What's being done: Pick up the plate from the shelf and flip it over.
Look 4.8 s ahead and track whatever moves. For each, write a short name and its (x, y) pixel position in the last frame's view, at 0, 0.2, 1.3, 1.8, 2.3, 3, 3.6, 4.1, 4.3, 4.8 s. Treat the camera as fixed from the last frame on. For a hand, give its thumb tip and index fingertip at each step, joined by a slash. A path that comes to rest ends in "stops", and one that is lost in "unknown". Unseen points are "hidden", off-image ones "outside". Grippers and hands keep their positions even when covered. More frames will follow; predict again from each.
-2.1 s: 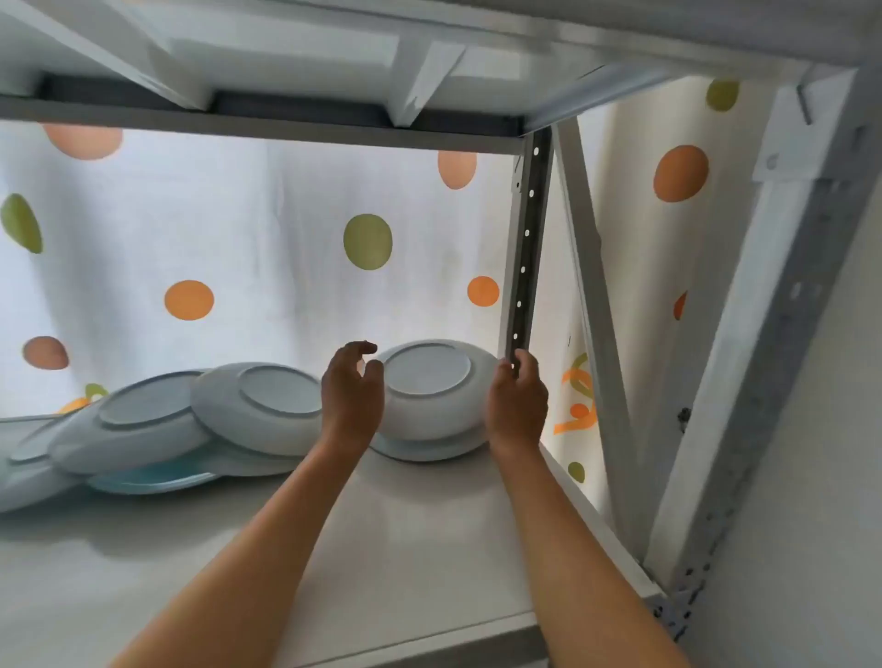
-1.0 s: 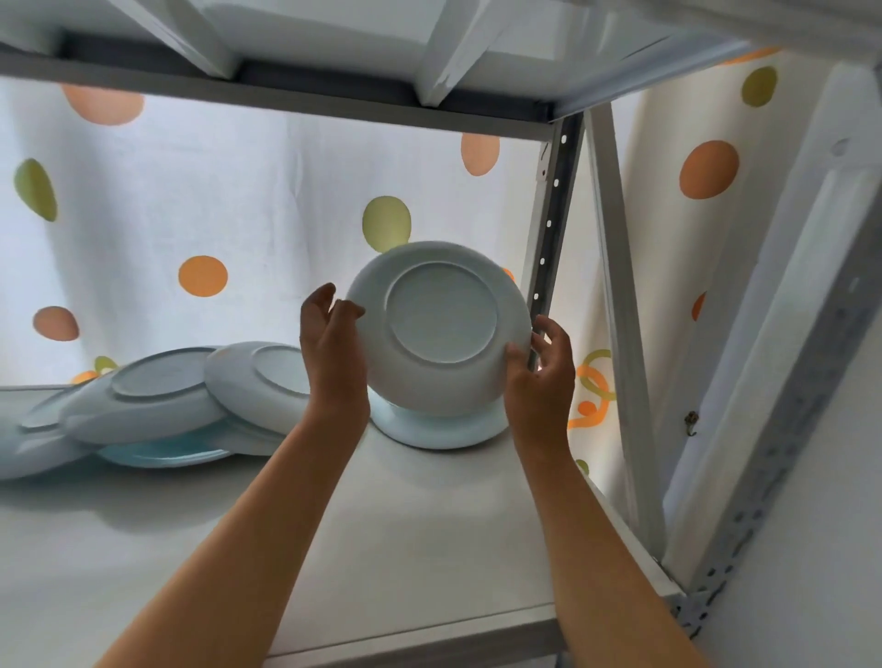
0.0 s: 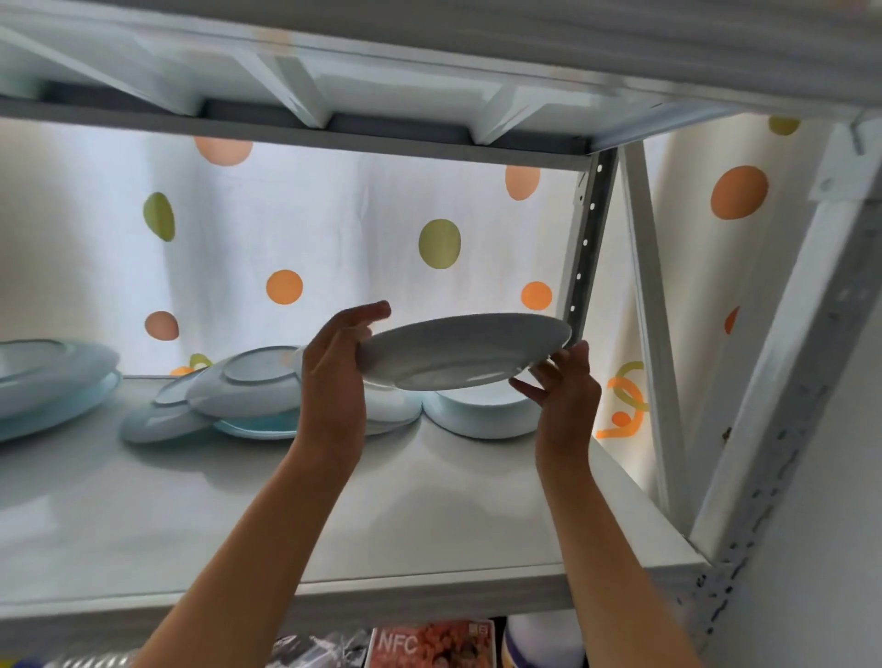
large round pale blue plate: (463, 351) (447, 402) (457, 505) stops
oval pale blue plate with lettering: (482, 394) (482, 394) (482, 394) (482, 394) (488, 370) (488, 360) (379, 358) (225, 453) (187, 484) (180, 513)
left hand: (361, 335)/(393, 312) (350, 397)/(383, 325) (372, 454)/(382, 455) (405, 402)/(407, 409) (427, 390)/(445, 368) (433, 374)/(425, 350) (300, 321)/(286, 336) (93, 453)/(55, 477) (59, 460)/outside (71, 492)/(32, 494)
right hand: (574, 345)/(544, 336) (547, 364)/(529, 364) (523, 465)/(516, 438) (565, 384)/(552, 399) (549, 359)/(553, 374) (542, 376)/(537, 388) (448, 350)/(446, 342) (294, 443)/(307, 446) (266, 470)/(287, 480) (263, 487)/(277, 497)

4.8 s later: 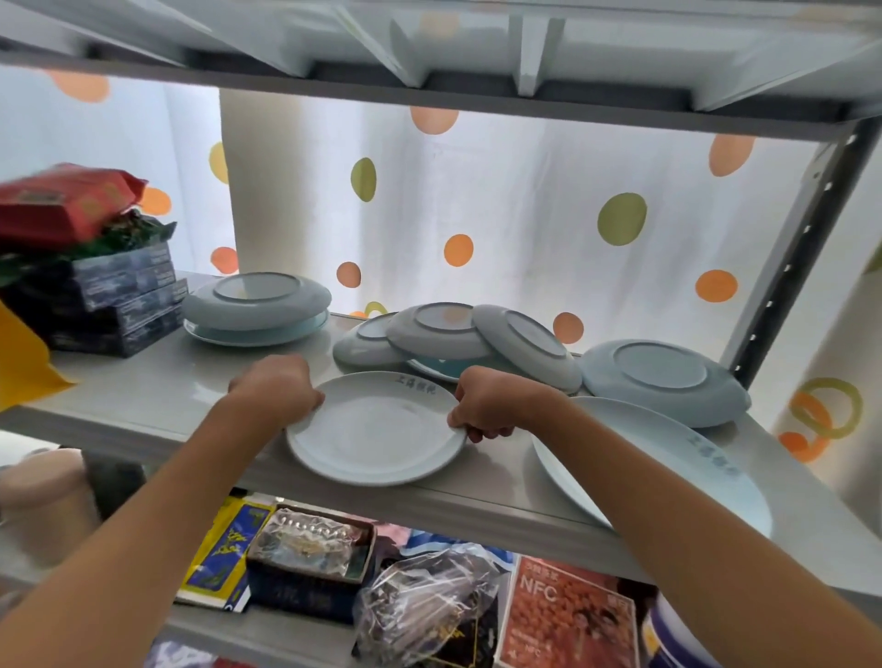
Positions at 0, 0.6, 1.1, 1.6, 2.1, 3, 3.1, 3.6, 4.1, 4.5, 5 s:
round pale blue plate with lettering: (664, 380) (664, 380) (670, 380) (669, 380) (676, 377) (719, 292) (713, 298) (720, 341) (682, 408) (681, 450) (671, 459)
left hand: (320, 391)/(295, 387) (552, 326)/(542, 334) (625, 345)/(622, 352) (592, 339)/(582, 351) (604, 332)/(590, 358) (605, 290)/(620, 307) (603, 284)/(619, 305) (617, 294)/(631, 296) (600, 324)/(582, 339) (598, 372)/(576, 378) (585, 398)/(567, 382)
right hand: (455, 419)/(467, 430) (671, 335)/(671, 348) (747, 390)/(740, 409) (711, 410)/(717, 421) (736, 398)/(738, 404) (784, 347)/(778, 328) (782, 345)/(777, 327) (812, 333)/(778, 322) (748, 394)/(744, 375) (736, 409)/(730, 416) (729, 398)/(716, 411)

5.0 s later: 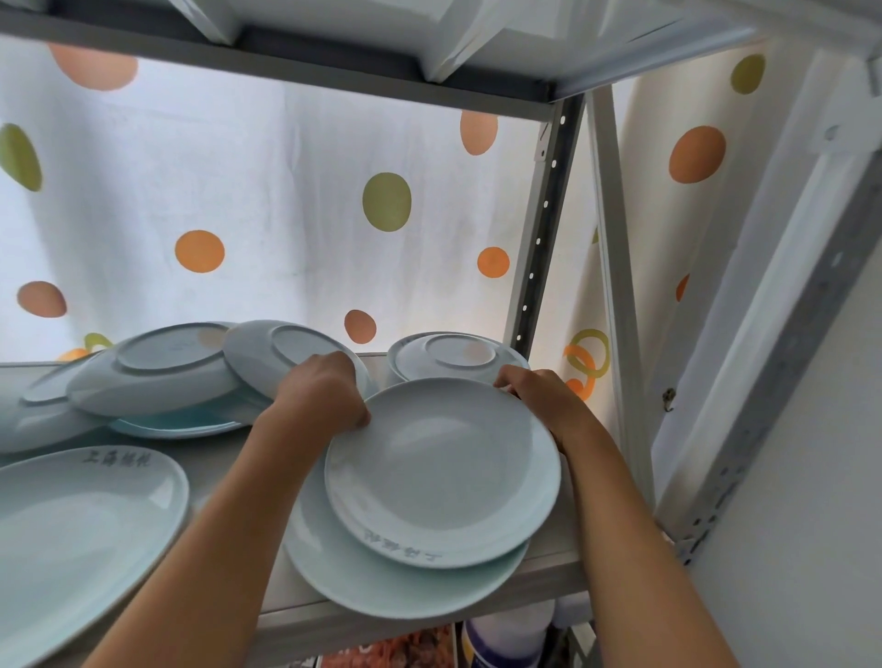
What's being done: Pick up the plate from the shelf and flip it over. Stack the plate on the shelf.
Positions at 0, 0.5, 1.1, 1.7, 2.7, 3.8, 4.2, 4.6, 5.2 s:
oval pale blue plate: (459, 357) (459, 357) (459, 357) (442, 358) (436, 356) (435, 281) (374, 254) (150, 267) outside
left hand: (363, 415)/(344, 399) (390, 357)/(385, 366) (376, 341)/(383, 340) (376, 343)/(383, 346) (396, 331)/(389, 331) (401, 270)/(402, 261) (298, 241)/(303, 223) outside outside
right hand: (500, 381)/(493, 395) (539, 337)/(533, 360) (444, 334)/(469, 324) (431, 356)/(455, 329) (447, 343)/(471, 364) (482, 284)/(472, 294) (470, 235)/(447, 282) (280, 236)/(255, 333) (65, 472)/(60, 484)

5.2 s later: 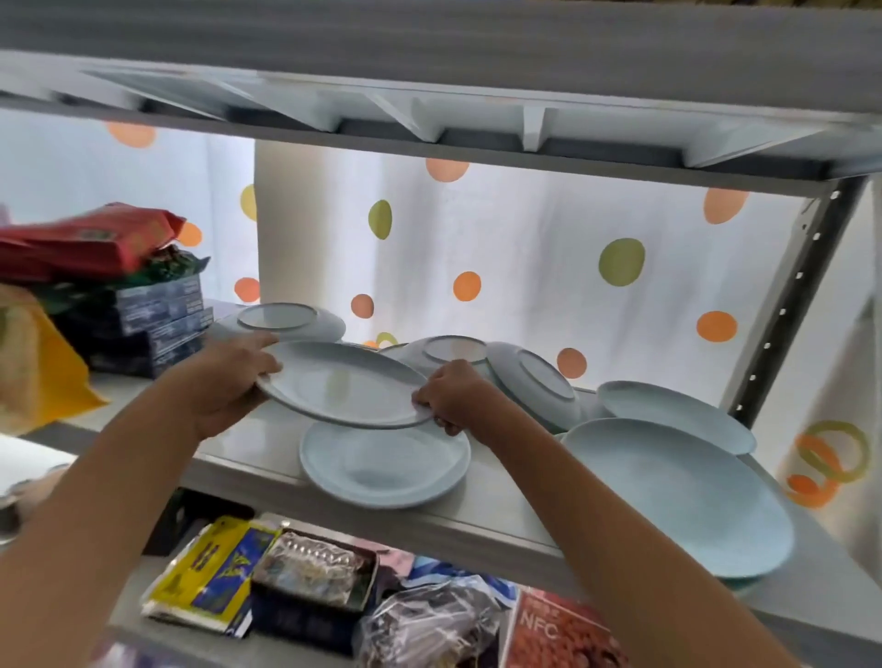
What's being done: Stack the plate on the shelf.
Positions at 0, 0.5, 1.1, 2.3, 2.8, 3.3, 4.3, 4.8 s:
oval pale blue plate: (345, 384) (345, 440) (362, 444) stops
oval pale blue plate with lettering: (675, 415) (675, 415) (675, 415) (675, 415) (675, 415) (679, 410) (675, 355) (670, 371)
left hand: (283, 366)/(306, 346) (290, 427)/(284, 392) (334, 373)/(337, 366) (604, 351)/(613, 354) (623, 366)/(621, 377) (633, 385)/(610, 400) (603, 357)/(606, 351) (597, 334)/(598, 350)
right hand: (424, 408)/(431, 412) (420, 448)/(432, 441) (423, 429)/(444, 428) (742, 389)/(738, 388) (761, 426)/(765, 430) (748, 441)/(749, 451) (751, 391)/(739, 406) (767, 397)/(758, 403)

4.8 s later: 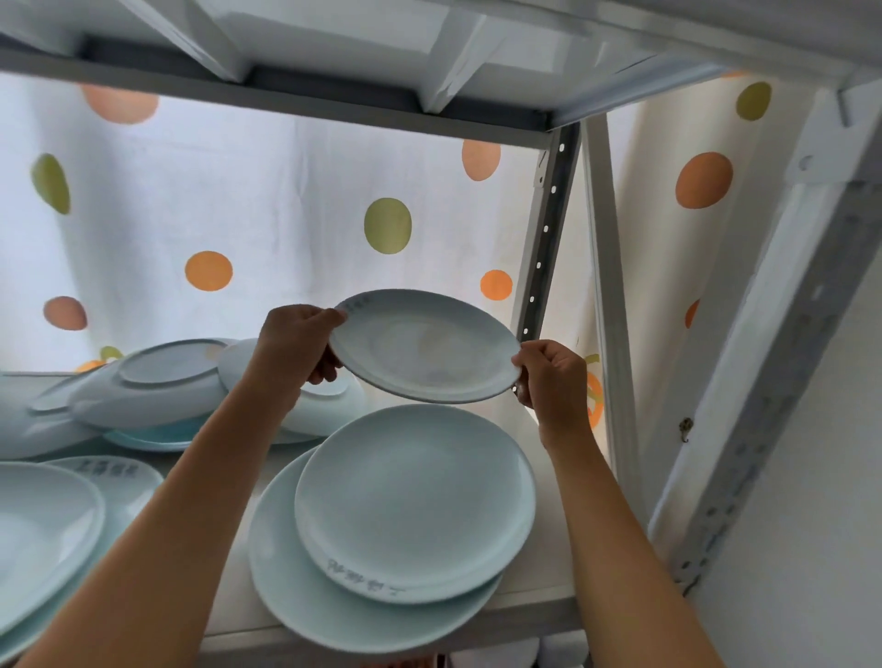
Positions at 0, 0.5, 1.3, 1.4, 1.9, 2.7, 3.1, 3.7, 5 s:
oval pale blue plate with lettering: (426, 346) (389, 426) (356, 511) (356, 511) (328, 516) stops
small round pale blue plate: (248, 369) (248, 369) (248, 369) (248, 369) (248, 369) (246, 378) (285, 345) (196, 293) (19, 533)
left hand: (341, 316)/(344, 335) (283, 419)/(271, 451) (258, 492)/(230, 557) (261, 488)/(228, 557) (141, 410)/(136, 446) outside outside outside outside
right hand: (518, 356)/(511, 364) (466, 394)/(478, 406) (447, 446)/(465, 455) (446, 446)/(464, 455) (365, 384)/(391, 396) (253, 416)/(274, 380) (324, 358)/(320, 343) (272, 286)/(282, 296) (172, 487)/(175, 506)

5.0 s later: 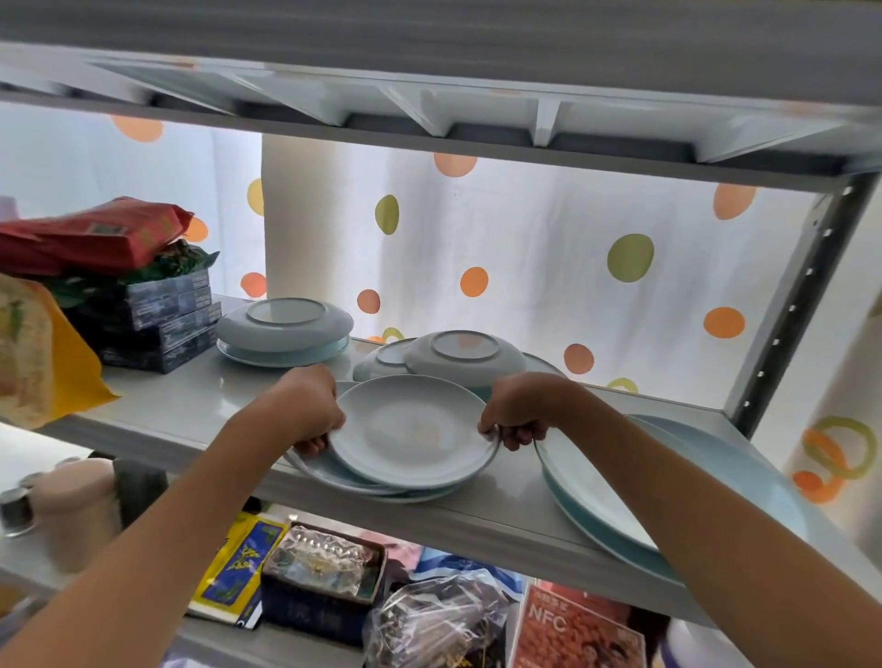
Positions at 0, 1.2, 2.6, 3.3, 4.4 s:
pale blue plate: (463, 357) (463, 357) (395, 300) (369, 332) (369, 421)
left hand: (332, 419)/(325, 423) (415, 335)/(411, 339) (337, 257)/(337, 256) (283, 300)/(312, 274) (319, 382)/(321, 365)
right hand: (491, 428)/(503, 440) (524, 349)/(531, 360) (468, 302)/(461, 328) (426, 356)/(426, 347) (437, 414)/(444, 401)

